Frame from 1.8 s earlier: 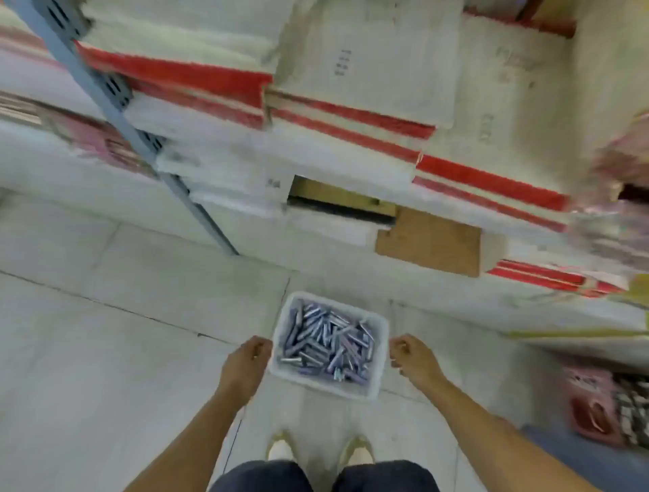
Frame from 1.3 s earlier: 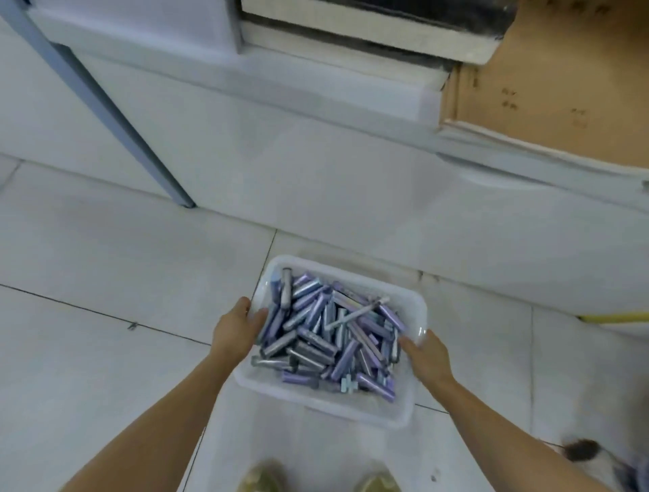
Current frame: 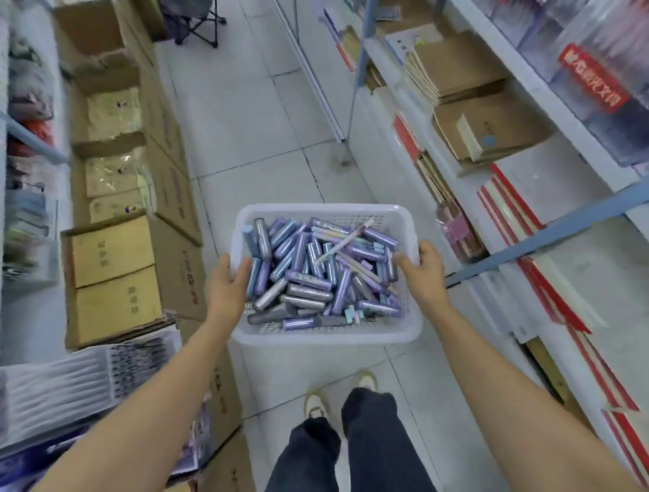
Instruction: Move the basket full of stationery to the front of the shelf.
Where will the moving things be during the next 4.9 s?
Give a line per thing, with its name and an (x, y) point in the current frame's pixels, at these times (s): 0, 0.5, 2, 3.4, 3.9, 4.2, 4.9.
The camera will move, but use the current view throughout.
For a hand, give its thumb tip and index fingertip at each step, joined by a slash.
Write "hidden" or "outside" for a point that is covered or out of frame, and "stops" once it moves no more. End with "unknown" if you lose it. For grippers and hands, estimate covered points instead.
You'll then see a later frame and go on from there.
white plastic basket of stationery: (324, 274) (240, 163) outside outside outside outside outside
left hand: (247, 257)/(245, 269) (158, 162)/(164, 185) outside outside outside outside outside
right hand: (396, 253)/(403, 251) (295, 123)/(304, 126) outside outside outside outside outside

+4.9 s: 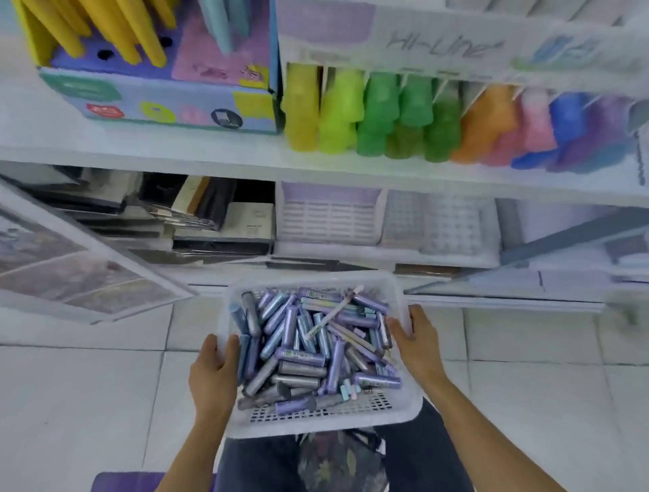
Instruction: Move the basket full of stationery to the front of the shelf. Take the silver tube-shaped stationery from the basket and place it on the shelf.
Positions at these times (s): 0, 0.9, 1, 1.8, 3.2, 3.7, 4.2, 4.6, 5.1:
white plastic basket of stationery: (318, 353) (336, 328) (336, 328) (338, 329) (338, 329) (338, 329) (338, 329) hidden hidden
dark silver tube: hidden hidden hidden hidden (326, 335) (352, 299) (390, 299) (452, 285) (453, 208)
silver tube: hidden hidden hidden hidden (319, 315) (339, 294) (370, 283) (407, 257) (407, 221)
purple tube: hidden hidden hidden hidden hidden (343, 302) (377, 292) (411, 267) (410, 233)
left hand: (231, 338)/(221, 364) (296, 317)/(291, 326) (297, 317)/(293, 325) (325, 345)/(330, 331) (325, 321)/(324, 321) (349, 301)/(352, 297) (385, 297)/(387, 285) (422, 268)/(425, 263) (423, 231)/(423, 222)
right hand: (391, 318)/(396, 319) (368, 318)/(373, 320) (368, 317)/(372, 319) (335, 329)/(338, 316) (329, 339)/(329, 333) (349, 306)/(348, 297) (383, 293)/(394, 289) (459, 254)/(462, 244) (454, 190)/(457, 184)

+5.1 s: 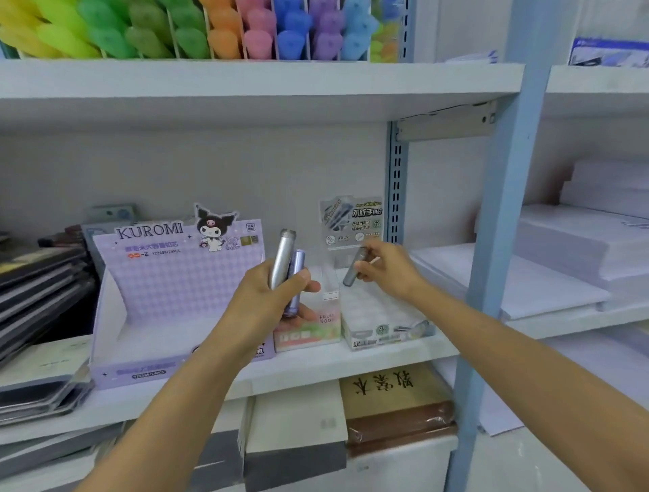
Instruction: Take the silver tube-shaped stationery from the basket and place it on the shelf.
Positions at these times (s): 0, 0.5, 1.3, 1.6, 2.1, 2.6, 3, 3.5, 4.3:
dark silver tube: (356, 266) (345, 262) (337, 273) hidden hidden hidden hidden hidden hidden
silver tube: (282, 260) (280, 257) (287, 266) (304, 275) (359, 255) (346, 276) (345, 281) hidden hidden
purple tube: (295, 281) (296, 277) (298, 288) (311, 302) (295, 284) (296, 290) (297, 290) (314, 273) (330, 282)
purple tube: hidden hidden hidden hidden (279, 285) (281, 290) (280, 291) (280, 292) (294, 281)
left hand: (308, 267)/(306, 261) (308, 263)/(306, 260) (311, 281)/(311, 284) (327, 290)/(322, 293) (305, 271)/(314, 269) (308, 279)/(308, 279) (310, 281)/(305, 278) (325, 293)/(316, 275) (330, 277)/(329, 273)
right hand: (357, 263)/(360, 260) (344, 261)/(346, 257) (341, 239)/(334, 229) (313, 267)/(301, 249) (365, 247)/(360, 231) (344, 270)/(338, 254) (343, 271)/(343, 268) (337, 253)/(332, 243) (327, 257)/(320, 252)

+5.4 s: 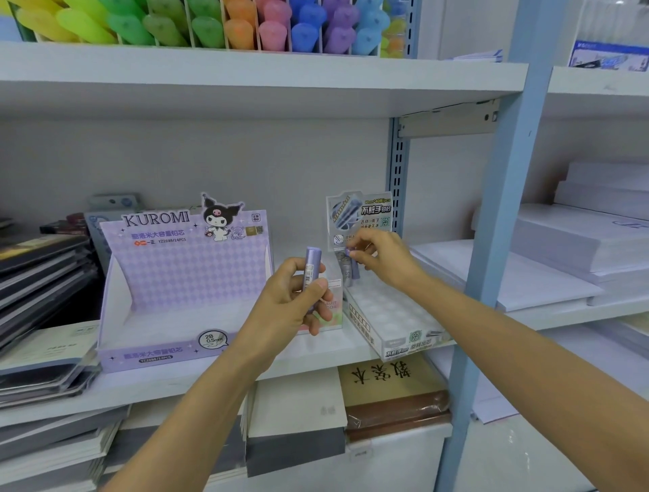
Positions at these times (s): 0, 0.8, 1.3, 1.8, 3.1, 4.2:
purple tube: (311, 272) (319, 271) (323, 258) (346, 271) (357, 274) (357, 274)
left hand: (323, 279)/(325, 270) (328, 280)/(337, 271) (323, 264)/(321, 251) (347, 272)/(338, 260) (374, 361)/(384, 320) outside
right hand: (352, 253)/(349, 249) (349, 233)/(340, 217) (346, 272)/(342, 275) (342, 253)/(336, 238) (368, 269)/(361, 248) outside

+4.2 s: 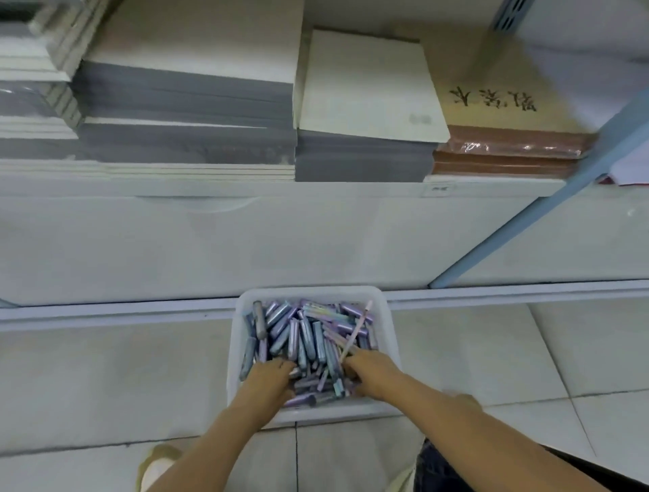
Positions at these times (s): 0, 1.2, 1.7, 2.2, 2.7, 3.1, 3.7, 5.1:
blue tube: hidden hidden (318, 377) (311, 293) (386, 91) hidden outside hidden
purple tube: hidden (266, 349) (268, 353) (275, 299) (344, 105) hidden hidden hidden
silver tube: hidden (252, 344) (256, 348) (262, 302) (309, 92) hidden hidden hidden
left hand: (294, 379)/(294, 361) (278, 348)/(270, 351) (280, 352)/(276, 358) (288, 298)/(287, 315) (382, 69)/(365, 88) unknown
right hand: (354, 379)/(355, 375) (300, 343)/(311, 321) (307, 373)/(315, 348) (322, 288)/(335, 289) (399, 96)/(399, 84) unknown

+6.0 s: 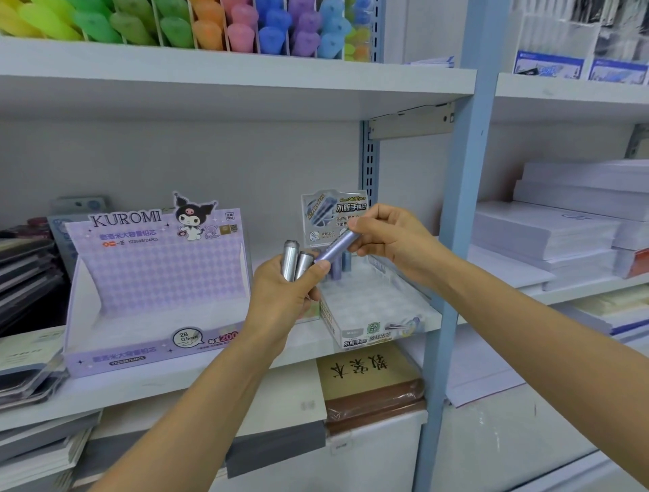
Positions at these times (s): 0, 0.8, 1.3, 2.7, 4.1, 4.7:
purple tube: (339, 246) (343, 258) (341, 264) hidden (346, 274) (346, 274)
silver tube: (303, 268) (297, 280) (301, 279) (311, 265) (328, 276) hidden
silver tube: (289, 262) (283, 268) (286, 275) (265, 266) (293, 281) (336, 262)
left hand: (326, 261)/(320, 260) (304, 259)/(313, 249) (307, 270)/(312, 266) (284, 250)/(294, 258) (300, 288)/(304, 274) (327, 287)/(317, 266)
right hand: (348, 223)/(351, 224) (351, 243)/(347, 234) (343, 251)/(340, 245) (326, 266)/(329, 276) (328, 263)/(328, 253) (345, 235)/(336, 227)

